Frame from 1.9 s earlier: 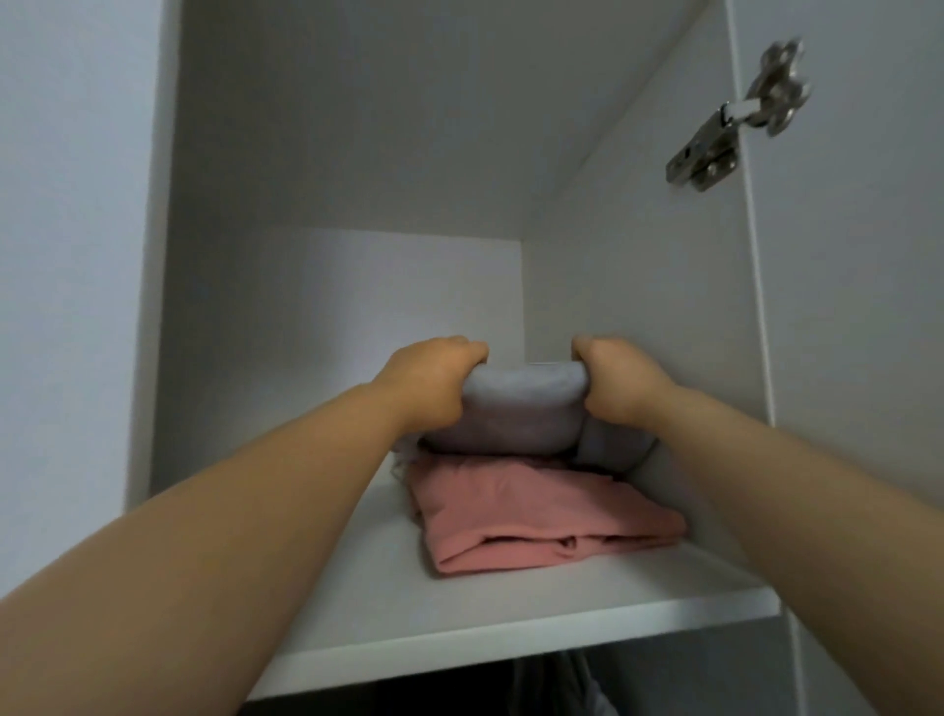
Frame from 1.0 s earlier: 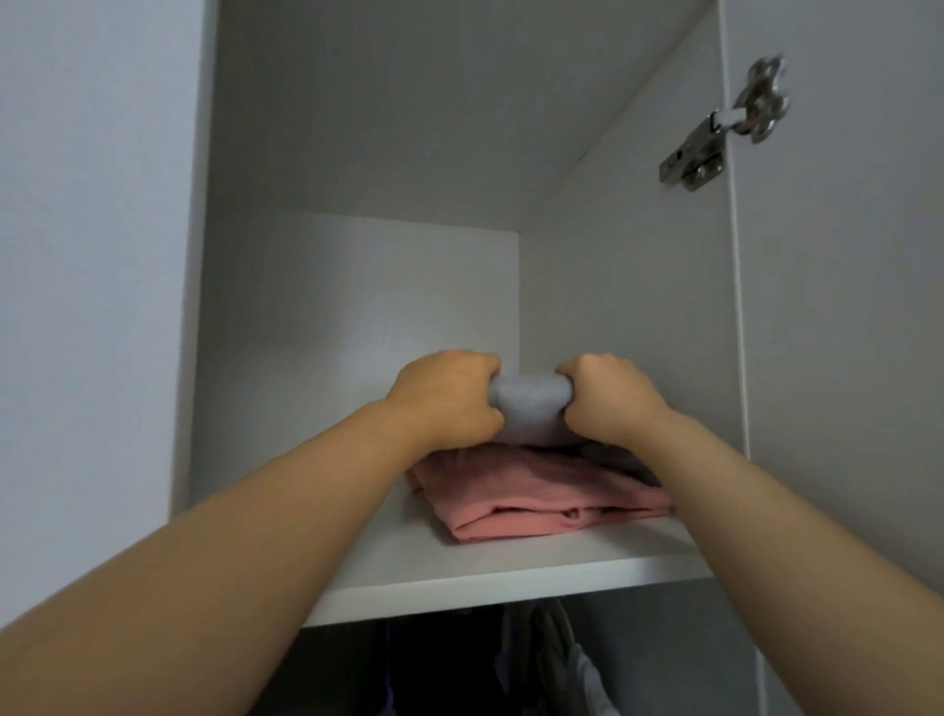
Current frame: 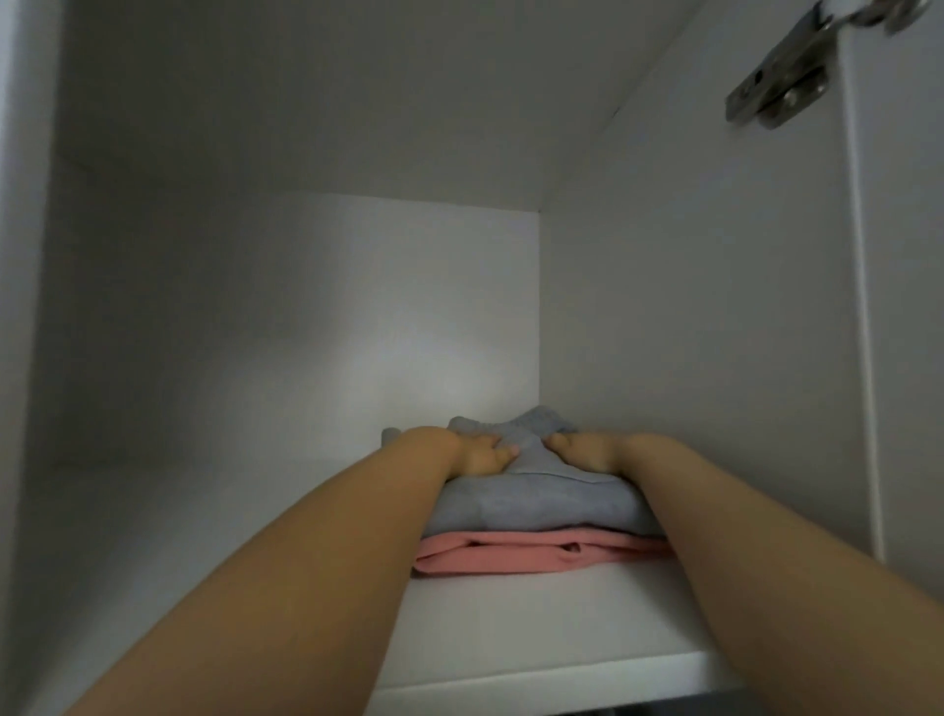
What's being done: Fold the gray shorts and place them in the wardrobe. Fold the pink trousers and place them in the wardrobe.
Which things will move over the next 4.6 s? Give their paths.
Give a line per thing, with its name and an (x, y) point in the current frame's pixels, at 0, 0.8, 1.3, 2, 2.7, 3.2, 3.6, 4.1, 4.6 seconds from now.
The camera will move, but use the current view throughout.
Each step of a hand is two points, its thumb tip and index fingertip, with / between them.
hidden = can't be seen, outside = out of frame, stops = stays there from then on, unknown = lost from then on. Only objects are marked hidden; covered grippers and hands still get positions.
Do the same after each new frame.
gray shorts: (531, 480) (623, 522) (623, 522) hidden hidden hidden hidden hidden hidden
left hand: (517, 446)/(495, 435) (205, 375)/(234, 224) unknown
right hand: (540, 433)/(550, 433) (368, 375)/(384, 346) unknown

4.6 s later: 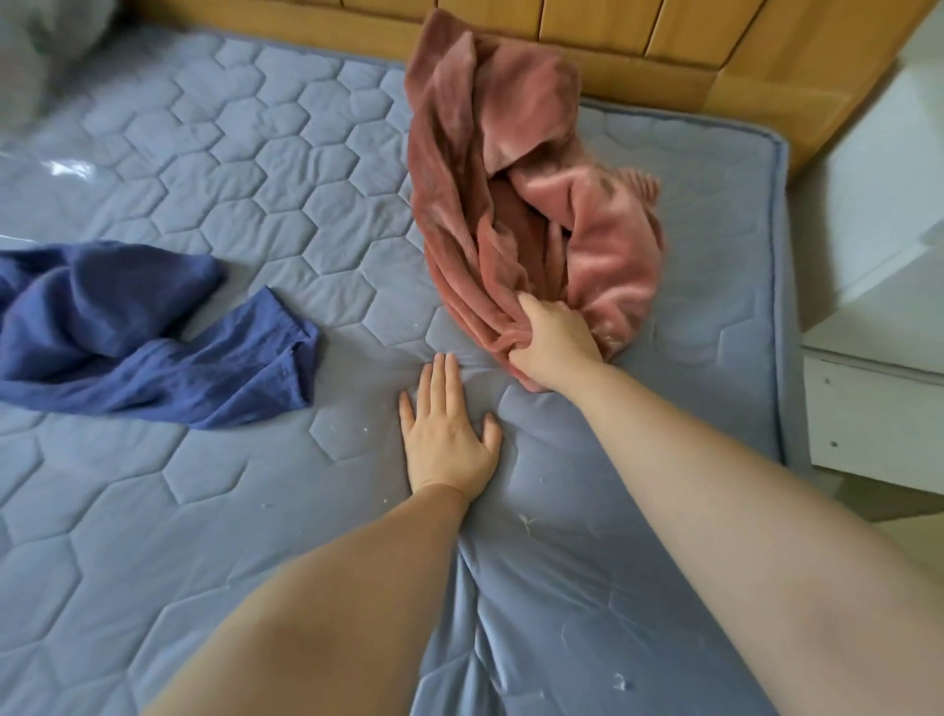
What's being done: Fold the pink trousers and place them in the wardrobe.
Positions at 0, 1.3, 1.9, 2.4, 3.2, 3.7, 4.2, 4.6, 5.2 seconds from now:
pink fleece trousers: (528, 214) (559, 461) (583, 482) (683, 530) hidden hidden hidden hidden hidden
left hand: (485, 418)/(448, 358) (570, 491)/(569, 477) (633, 472)/(668, 419) (938, 376)/outside unknown
right hand: (508, 349)/(519, 301) (728, 506)/(760, 409) (798, 517)/(793, 514) outside unknown

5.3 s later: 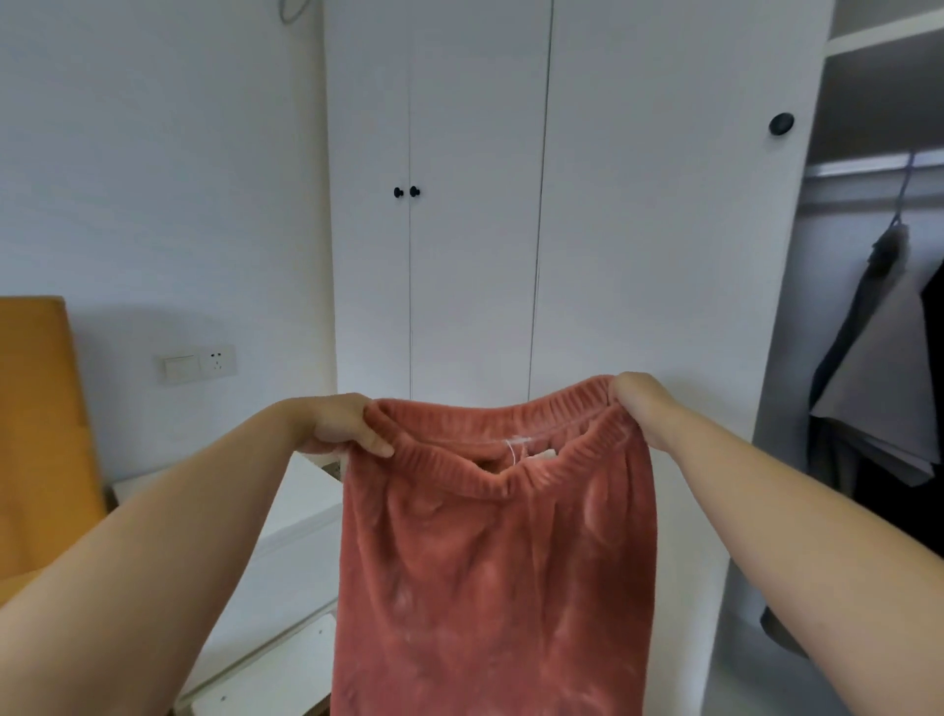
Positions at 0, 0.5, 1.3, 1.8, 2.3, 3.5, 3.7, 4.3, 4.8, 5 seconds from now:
pink fleece trousers: (499, 576) (485, 599) (436, 635) (449, 619) (459, 601) (467, 606) (445, 606) (379, 604) (231, 533) (116, 493)
left hand: (395, 464)/(405, 450) (380, 408)/(380, 408) (302, 420)/(321, 430) (395, 413)/(413, 423) (430, 408)/(437, 423) (440, 476)/(407, 452) (413, 463)/(417, 447) (347, 460)/(350, 441) (177, 366)/(187, 361) (40, 340)/(35, 339)
right hand: (619, 404)/(605, 405) (564, 389)/(561, 394) (546, 472)/(535, 449) (495, 460)/(471, 438) (496, 449)/(478, 431) (492, 435)/(510, 416) (472, 430)/(471, 400) (412, 413)/(423, 416) (253, 358)/(270, 346) (113, 323)/(149, 321)

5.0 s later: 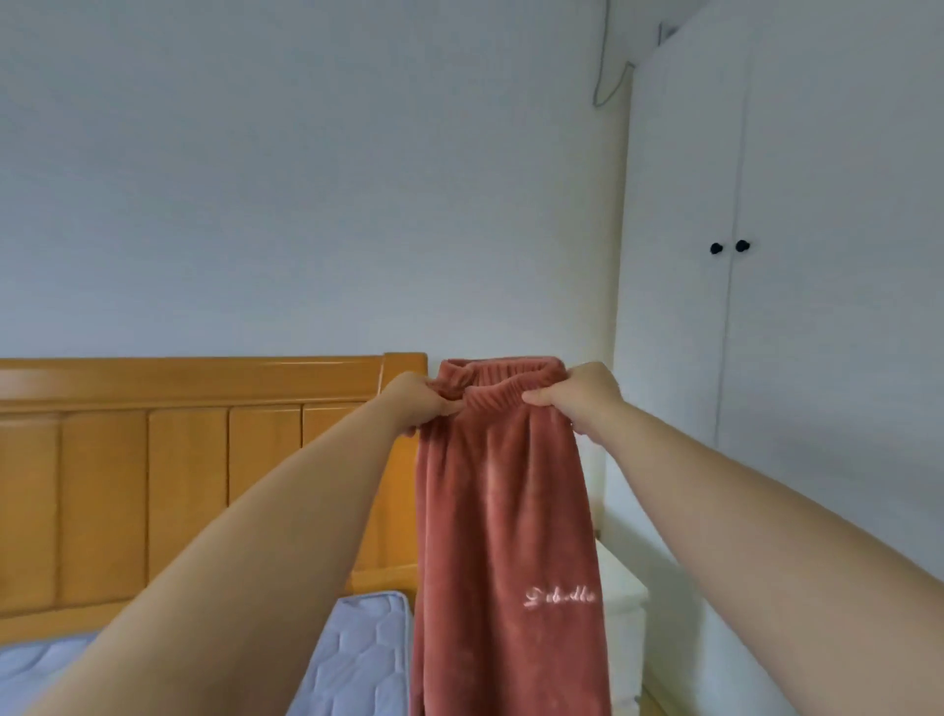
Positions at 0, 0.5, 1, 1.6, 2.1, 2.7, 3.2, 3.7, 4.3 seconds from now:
pink fleece trousers: (509, 558) (325, 283) (237, 560) outside outside outside outside outside outside
left hand: (465, 405)/(458, 404) (246, 115)/(250, 102) (203, 476)/(214, 459) outside outside outside outside outside outside
right hand: (519, 397)/(541, 395) (325, 137)/(339, 123) (285, 471)/(297, 444) outside outside outside outside outside outside

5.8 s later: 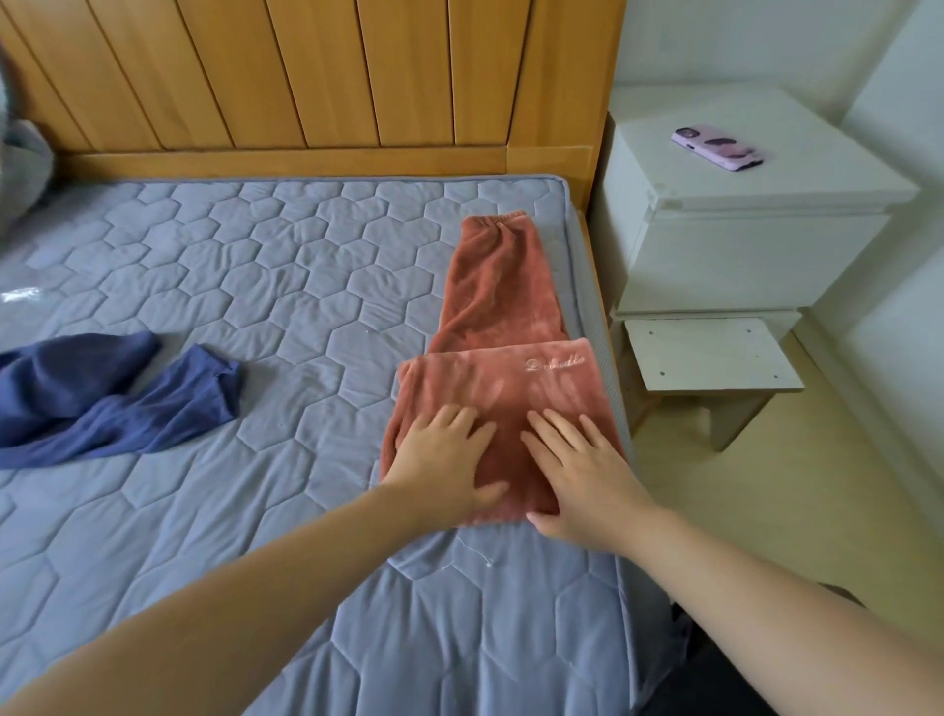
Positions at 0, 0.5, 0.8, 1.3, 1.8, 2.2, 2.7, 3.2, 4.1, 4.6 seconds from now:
pink fleece trousers: (499, 387) (505, 380) (516, 455) (522, 457) (505, 419) (500, 415) (503, 414) (508, 417) outside hidden
left hand: (509, 481)/(494, 415) (477, 487)/(500, 434) (465, 522)/(478, 498) (468, 404)/(484, 387) (494, 378)/(494, 340) (501, 379)/(498, 341) (450, 377)/(404, 339) (465, 425)/(464, 448) outside unknown
right hand: (535, 520)/(538, 452) (574, 498)/(547, 457) (595, 499)/(571, 501) (586, 388)/(574, 383) (544, 383)/(549, 376) (559, 392)/(584, 381) (566, 423)/(579, 440) (561, 412)/(562, 433) outside unknown

